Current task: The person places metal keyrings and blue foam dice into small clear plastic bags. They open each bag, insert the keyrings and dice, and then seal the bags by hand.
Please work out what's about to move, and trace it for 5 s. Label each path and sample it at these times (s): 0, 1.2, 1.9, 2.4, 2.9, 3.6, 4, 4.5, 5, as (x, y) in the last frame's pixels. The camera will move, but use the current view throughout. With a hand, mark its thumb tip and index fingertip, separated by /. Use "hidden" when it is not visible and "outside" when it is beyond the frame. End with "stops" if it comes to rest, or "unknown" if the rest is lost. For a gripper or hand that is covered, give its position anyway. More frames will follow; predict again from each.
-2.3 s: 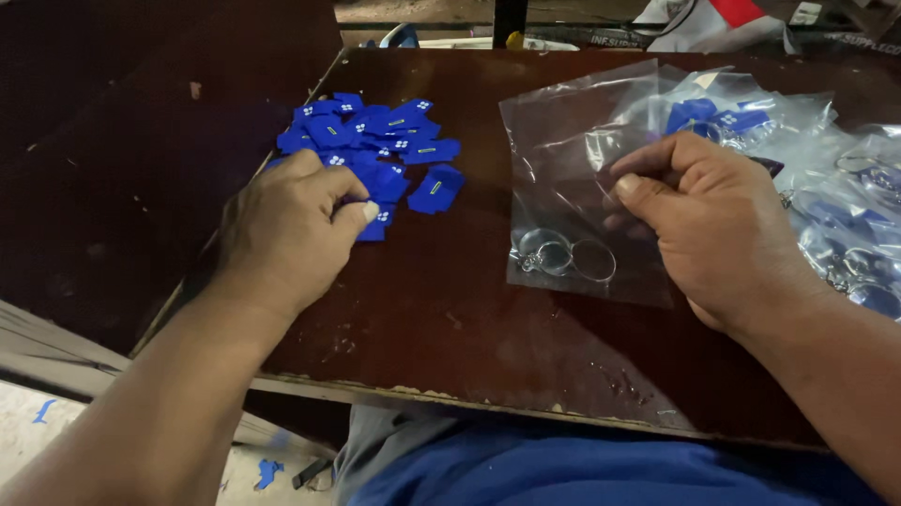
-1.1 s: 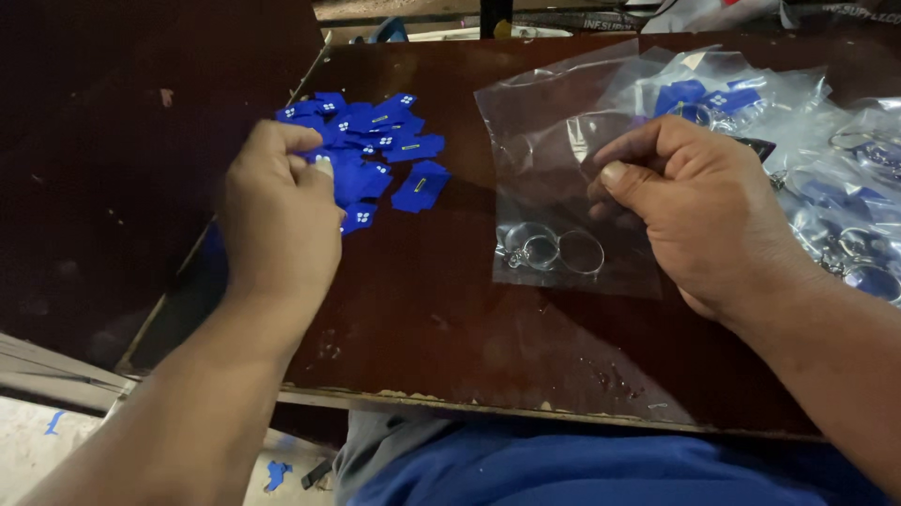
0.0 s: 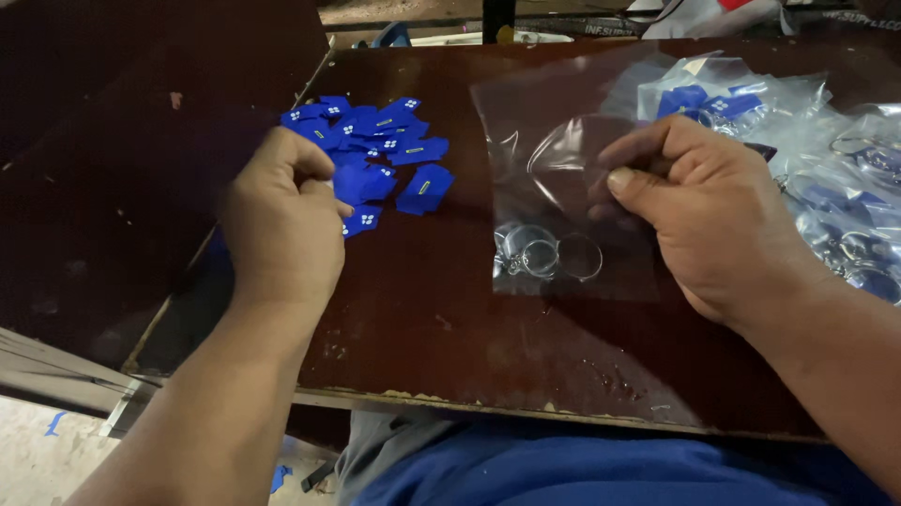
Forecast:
clear plastic bag containing keyrings: (570, 176) (562, 222) (572, 253) (552, 231) (553, 232) (556, 242) (548, 240) (554, 242) (558, 250)
blue foam die piece with white dots: hidden (531, 187) (536, 199) (623, 144) (644, 145) (640, 161) (596, 177) (589, 186) (595, 179)
left hand: (311, 182)/(327, 165) (516, 172)/(513, 197) (520, 182)/(520, 200) (498, 179)/(506, 183) (498, 158)/(504, 193) (502, 176)/(509, 181) (508, 163)/(505, 193) (510, 161)/(514, 182) (514, 168)/(520, 183)
right hand: (611, 179)/(607, 162) (588, 209)/(579, 182) (576, 237)/(541, 188) (646, 157)/(633, 136) (656, 156)/(668, 146) (658, 175)/(656, 166) (614, 195)/(619, 189) (608, 209)/(612, 197) (613, 195)/(614, 191)

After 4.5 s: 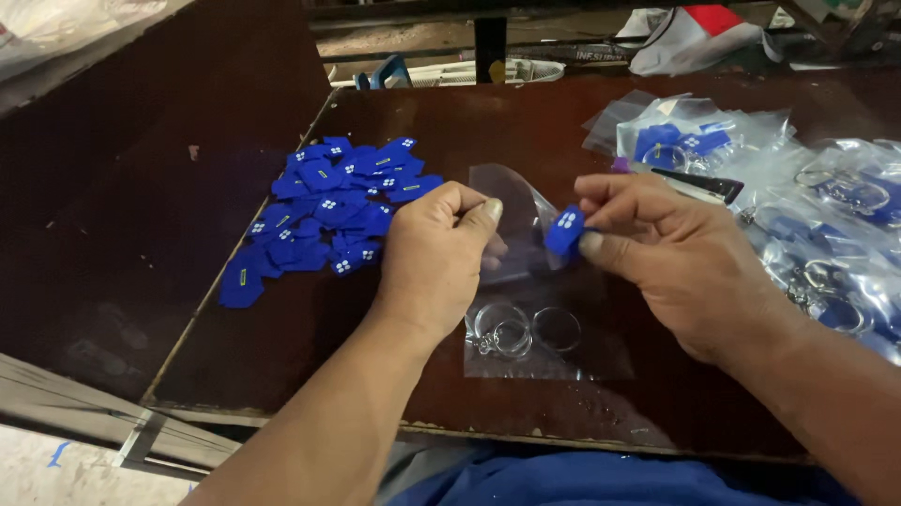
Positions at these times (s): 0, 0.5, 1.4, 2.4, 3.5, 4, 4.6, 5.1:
clear plastic bag containing keyrings: (535, 278) (540, 285) (537, 284) (548, 252) (565, 279) (553, 272) (546, 278) (531, 249)
blue foam die piece with white dots: (565, 229) (571, 220) (576, 204) (567, 151) (604, 157) (584, 159) (565, 179) (574, 302)
left hand: (495, 205)/(498, 225) (498, 211)/(504, 225) (503, 211)/(507, 222) (517, 197)/(521, 202) (519, 219)/(528, 207) (517, 211)/(527, 213) (509, 196)/(515, 223) (487, 179)/(496, 198)
right hand: (582, 249)/(584, 239) (588, 234)/(588, 231) (598, 212)/(597, 213) (583, 159)/(590, 160) (618, 173)/(620, 169) (602, 170)/(605, 167) (588, 175)/(584, 162) (635, 201)/(622, 184)

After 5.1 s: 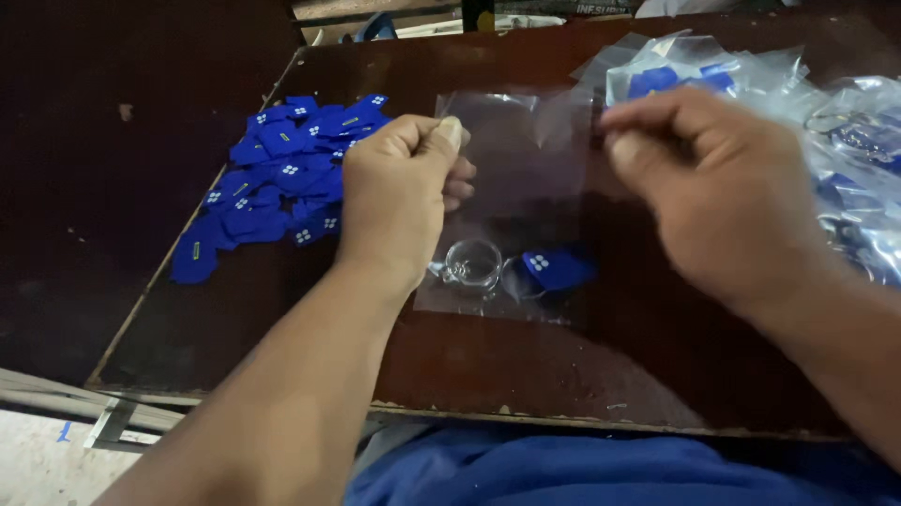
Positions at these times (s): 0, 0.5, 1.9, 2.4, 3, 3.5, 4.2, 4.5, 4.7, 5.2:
clear plastic bag containing keyrings: (507, 208) (503, 213) (512, 219) stops
blue foam die piece with white dots: (555, 268) (555, 268) (612, 182) (609, 187) (608, 198) (615, 180) (616, 185) (610, 181) (608, 190) (612, 194)
left hand: (456, 129)/(467, 151) (451, 144)/(461, 146) (456, 160)/(467, 152) (457, 160)/(467, 151) (458, 160)/(467, 152) (456, 162)/(467, 154) (458, 164)/(468, 158) (457, 166)/(468, 160) (457, 165)/(467, 156) (466, 154)/(469, 158)
right hand: (621, 148)/(607, 129) (586, 256)/(576, 228) (633, 222)/(646, 236) (632, 221)/(606, 203) (640, 200)/(607, 190) (639, 206)/(601, 170) (643, 202)/(606, 174) (640, 193)/(609, 185) (644, 198)/(608, 187) (636, 195)/(616, 203)

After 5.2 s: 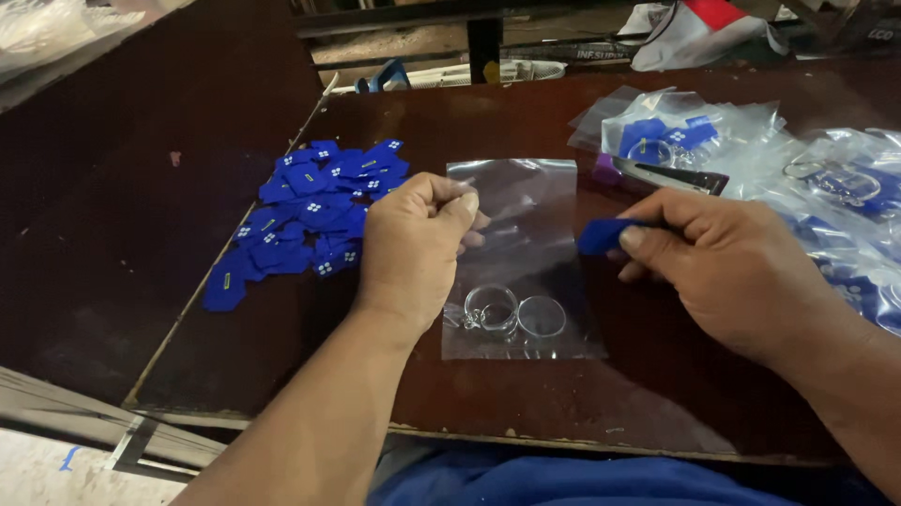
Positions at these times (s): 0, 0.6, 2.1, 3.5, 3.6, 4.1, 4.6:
clear plastic bag containing keyrings: (517, 260) (528, 270) (521, 271) (524, 272) (524, 273) (523, 271) (481, 232)
blue foam die piece with white dots: (607, 236) (626, 99) (538, 171) (543, 193) (542, 199) (499, 216) (459, 232)
left hand: (474, 198)/(478, 201) (487, 216)/(498, 213) (493, 210)/(499, 213) (492, 209)/(498, 210) (493, 211)/(498, 212) (485, 204)/(488, 209) (403, 186)/(403, 190)
right hand: (629, 236)/(611, 243) (664, 87)/(657, 69) (555, 163)/(550, 164) (560, 185)/(560, 213) (561, 186)/(560, 210) (637, 148)/(609, 164) (620, 181)/(612, 164)

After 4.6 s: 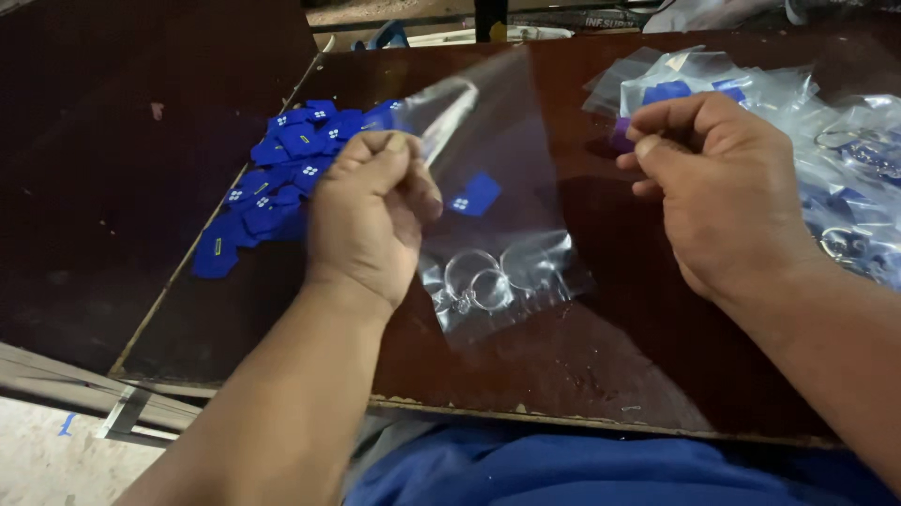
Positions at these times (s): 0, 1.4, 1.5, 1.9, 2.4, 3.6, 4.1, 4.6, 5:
clear plastic bag containing keyrings: (490, 197) (492, 206) (492, 204) (486, 191) (493, 184) (462, 197) (450, 196) (469, 205) (474, 190)
blue foam die piece with white dots: (474, 195) (474, 195) (474, 195) (474, 195) (474, 195) (474, 195) (516, 189) (559, 181) (579, 156)
left hand: (406, 145)/(407, 149) (459, 168)/(448, 160) (459, 168)/(452, 162) (438, 165)/(429, 154) (438, 165)/(433, 151) (397, 188)/(409, 170) (395, 185)/(404, 171) (403, 181)/(409, 161) (425, 160)/(422, 142)
right hand: (643, 143)/(636, 124) (560, 228)/(573, 217) (565, 221)/(577, 223) (573, 215)/(566, 196) (574, 215)/(575, 214) (529, 215)/(501, 179) (503, 230)/(470, 208) (577, 207)/(553, 173) (599, 169)/(581, 161)

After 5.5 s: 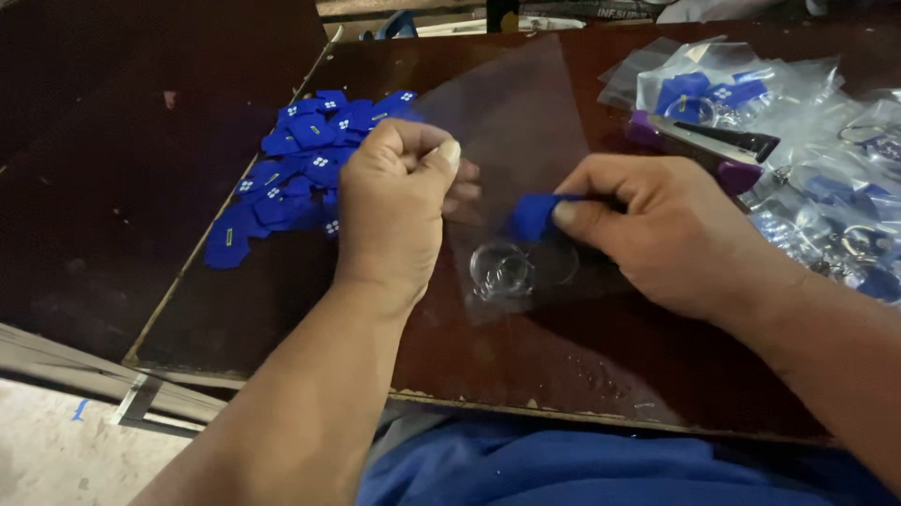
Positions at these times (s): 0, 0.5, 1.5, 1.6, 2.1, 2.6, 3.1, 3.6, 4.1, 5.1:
clear plastic bag containing keyrings: (514, 183) (536, 205) (538, 210) (540, 210) (539, 212) (547, 218) stops
blue foam die piece with white dots: (538, 215) (557, 205) (569, 189) (572, 185) (586, 153) (581, 164) (583, 163) (583, 165) (587, 162) (583, 171)
left hand: (454, 148)/(453, 150) (481, 168)/(480, 157) (480, 162)/(482, 167) (480, 166)/(484, 164) (479, 161)/(486, 173) (486, 167)/(490, 167) (483, 163)/(487, 173) (481, 164)/(487, 169) (480, 159)/(483, 174) (480, 159)/(486, 168)
right hand: (558, 214)/(553, 235) (576, 203)/(562, 212) (589, 187)/(587, 208) (592, 183)/(588, 204) (608, 171)/(594, 159) (606, 168)/(592, 179) (604, 168)/(589, 173) (603, 171)/(592, 177) (604, 168)/(587, 176) (603, 174)/(594, 180)

